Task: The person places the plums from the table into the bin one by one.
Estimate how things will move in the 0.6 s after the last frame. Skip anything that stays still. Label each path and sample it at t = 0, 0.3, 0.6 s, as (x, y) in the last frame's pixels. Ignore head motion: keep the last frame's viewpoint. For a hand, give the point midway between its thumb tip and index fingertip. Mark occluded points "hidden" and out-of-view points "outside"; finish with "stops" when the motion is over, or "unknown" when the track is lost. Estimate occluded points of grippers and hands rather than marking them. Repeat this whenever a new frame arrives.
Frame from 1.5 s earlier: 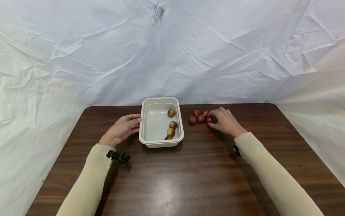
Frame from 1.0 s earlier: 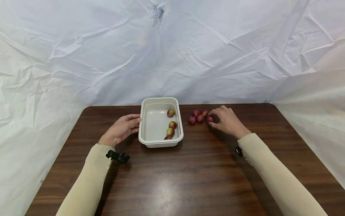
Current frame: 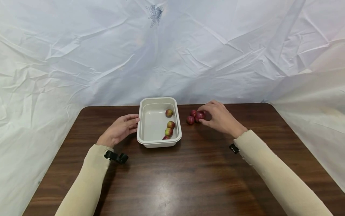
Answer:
dark red plum: (200, 116) (196, 114) (190, 111)
right hand: (200, 117) (196, 115) (190, 112)

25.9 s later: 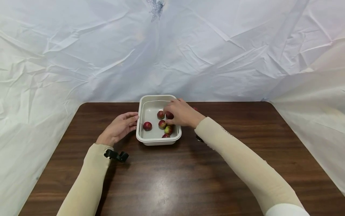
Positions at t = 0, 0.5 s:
right hand: (165, 119) (177, 110)

